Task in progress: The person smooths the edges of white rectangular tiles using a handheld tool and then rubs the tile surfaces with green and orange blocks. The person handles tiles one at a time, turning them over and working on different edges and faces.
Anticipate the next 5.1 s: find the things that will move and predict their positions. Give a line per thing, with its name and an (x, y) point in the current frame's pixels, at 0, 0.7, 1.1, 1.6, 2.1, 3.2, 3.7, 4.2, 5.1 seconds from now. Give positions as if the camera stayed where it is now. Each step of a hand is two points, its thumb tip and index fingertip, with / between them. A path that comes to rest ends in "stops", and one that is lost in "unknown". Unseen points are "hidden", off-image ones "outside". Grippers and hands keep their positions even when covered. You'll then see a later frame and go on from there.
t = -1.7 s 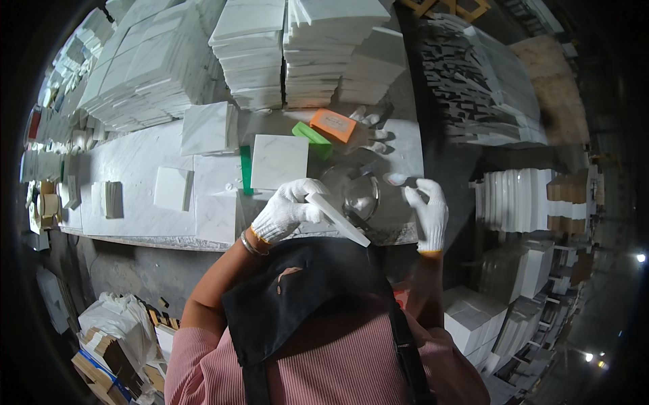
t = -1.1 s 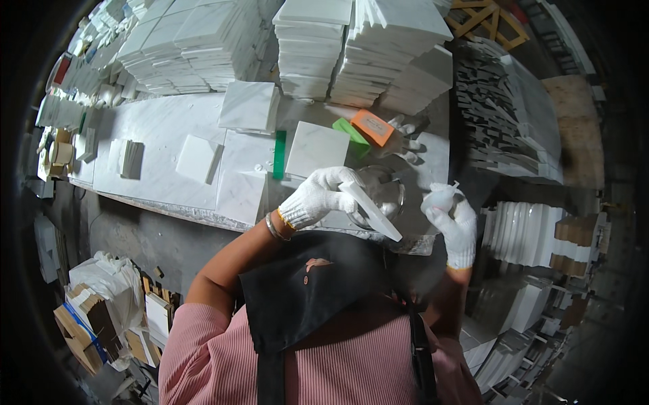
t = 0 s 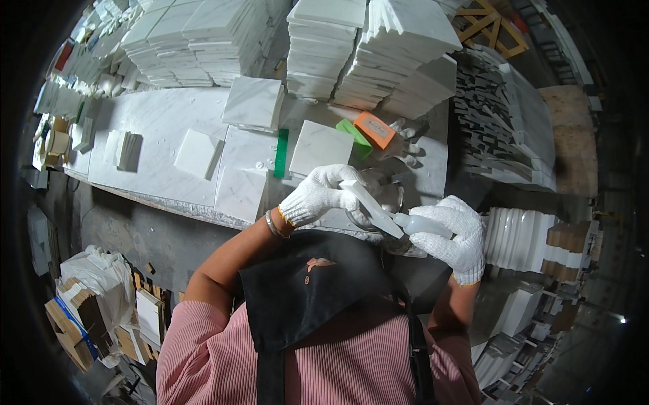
white marble tile: (373, 209) (373, 208) (373, 209) (370, 208) (370, 211) (353, 216) (360, 215) stops
small translucent squeeze bottle: (424, 226) (421, 224) (419, 224) (438, 215) (426, 200) stops
flat metal scraper blade: (401, 196) (401, 196) (401, 196) (401, 196) (401, 196) (401, 196) (386, 207) (395, 216) (395, 216)
left hand: (356, 207)/(360, 189) (355, 206)/(360, 188) (354, 208)/(361, 189) (355, 206)/(359, 191) (354, 210)/(353, 195) (340, 213)/(343, 206) (347, 212)/(349, 208) stops
right hand: (414, 240)/(418, 215) (412, 239)/(415, 210) (410, 236)/(414, 211) (430, 226)/(432, 203) (419, 201)/(424, 194) (384, 225)/(385, 217) (396, 215)/(395, 208) (405, 232)/(404, 222) (408, 232)/(408, 222)

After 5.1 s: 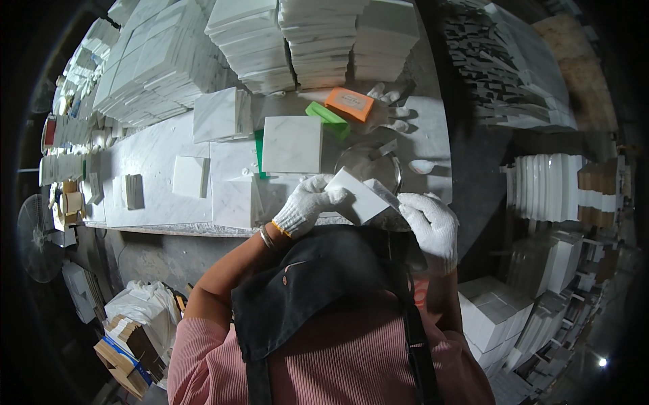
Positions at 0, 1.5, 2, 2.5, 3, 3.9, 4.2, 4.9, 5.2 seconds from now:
white marble tile: (358, 196) (364, 209) (363, 209) (363, 210) (360, 207) (359, 199) stops
small translucent squeeze bottle: (422, 166) (422, 166) (422, 166) (422, 166) (422, 166) (424, 191) (415, 207) stops
flat metal scraper blade: (384, 193) (368, 193) (366, 204) (350, 205) (381, 183) (394, 169) stops
left hand: (343, 194)/(347, 189) (343, 203)/(347, 194) (342, 206)/(345, 196) (348, 211)/(350, 195) (342, 207)/(344, 192) (338, 202)/(341, 188) (340, 202)/(345, 186) (343, 197)/(347, 182) (343, 198)/(347, 182)
right hand: (408, 208)/(406, 196) (393, 199)/(388, 189) (390, 204)/(386, 193) (381, 202)/(372, 191) (390, 186)/(389, 178) (417, 200)/(421, 177) (411, 221)/(410, 193) (411, 216)/(411, 190) unknown

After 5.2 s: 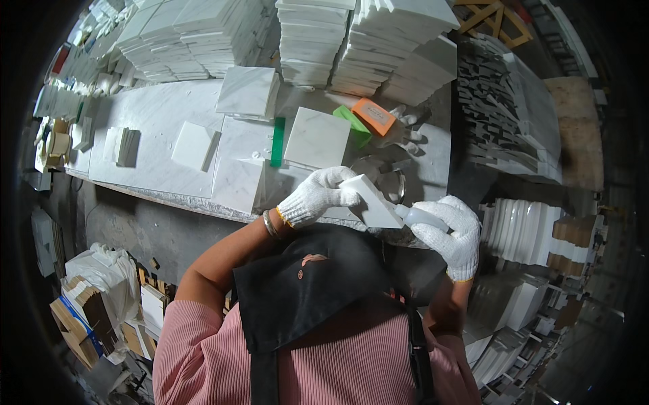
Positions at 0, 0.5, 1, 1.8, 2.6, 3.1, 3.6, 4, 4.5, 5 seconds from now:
white marble tile: (372, 202) (372, 204) (371, 204) (361, 200) (349, 202) (349, 202) (349, 203) (350, 203) (367, 188) (346, 174)
small translucent squeeze bottle: (422, 219) (421, 218) (437, 205) (425, 193) stops
flat metal scraper blade: (402, 184) (402, 184) (402, 184) (402, 184) (402, 185) (401, 183) (385, 190) (388, 189) (399, 200) (392, 192)
left hand: (356, 201)/(359, 187) (357, 204)/(359, 189) (355, 203)/(357, 189) (349, 197)/(351, 193) (337, 195)/(341, 190) (339, 194)/(342, 191) (340, 195)/(342, 191) (342, 194)/(344, 189) (358, 196)/(362, 177) (332, 161)/(337, 154)

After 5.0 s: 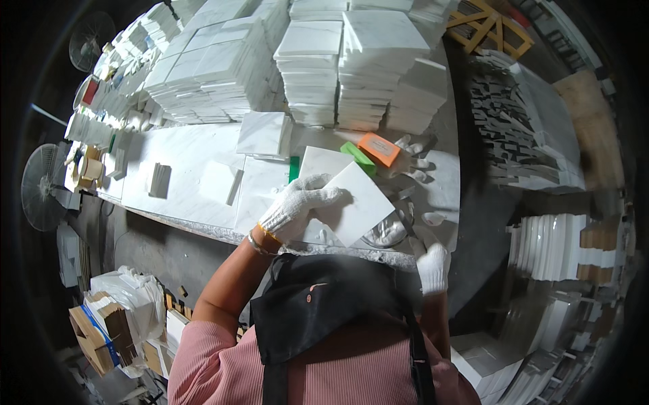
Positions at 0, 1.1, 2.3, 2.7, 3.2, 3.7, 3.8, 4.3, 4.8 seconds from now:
white marble tile: (352, 204) (336, 185) (338, 191) (338, 190) (341, 185) (343, 188) stops
orange sanding block: (378, 149) (382, 150) (365, 176) (367, 173) (359, 203) (389, 188) (384, 189) (383, 180) (383, 198)
left hand: (338, 193)/(345, 187) (324, 221)/(332, 158) (334, 219)/(333, 152) (335, 218)/(331, 152) (337, 218)/(332, 151) (336, 221)/(340, 153) stops
right hand: (415, 240)/(418, 229) (384, 162)/(389, 137) (364, 197)/(363, 165) (365, 196)/(365, 165) (361, 212)/(359, 181) (392, 189)/(391, 179) (385, 188)/(382, 180) (378, 185)/(378, 179) (377, 196)/(386, 175)

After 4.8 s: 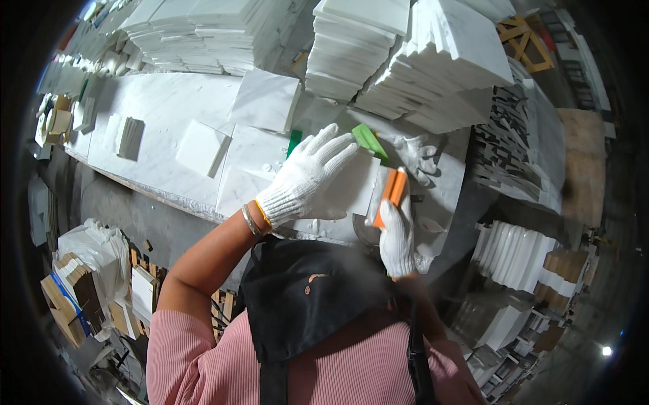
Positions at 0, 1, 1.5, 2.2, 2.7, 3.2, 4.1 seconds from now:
white marble tile: (348, 182) (345, 181) (344, 181) (357, 157) (342, 182) (346, 186) hidden
orange sanding block: (388, 198) (387, 171) (384, 170) (424, 197) (390, 191) (386, 193) (390, 200)
right hand: (385, 197)/(395, 172) (378, 183)/(389, 165) (382, 177)/(389, 157) (421, 203)/(417, 185) (400, 196)/(389, 178) (386, 199)/(392, 173) (385, 205)/(394, 179)

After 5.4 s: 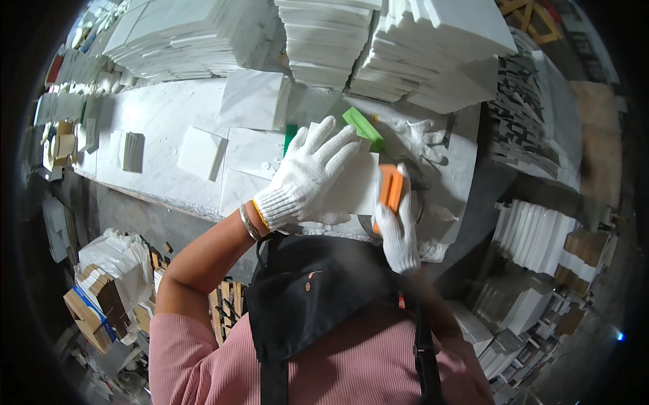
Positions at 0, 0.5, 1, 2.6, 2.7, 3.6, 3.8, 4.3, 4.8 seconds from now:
flat metal scraper blade: hidden hidden hidden hidden hidden (400, 212) (408, 216) (367, 151) (368, 152)
orange sanding block: (388, 195) (385, 161) (381, 158) (433, 146) stops
left hand: (339, 210)/(356, 142) (337, 209)/(351, 141) (333, 206)/(348, 140) (324, 202)/(321, 135) (322, 199)/(320, 135) (333, 207)/(327, 131) (336, 208)/(328, 134) (332, 190)/(327, 136) (335, 192)/(332, 135)
right hand: (381, 196)/(398, 165) (376, 178)/(396, 146) (374, 173)/(394, 142) (385, 177)/(362, 157) (384, 184)/(362, 163) (399, 229)/(409, 217) (416, 227)/(421, 222) (386, 169)/(381, 152) (386, 170)/(380, 154)

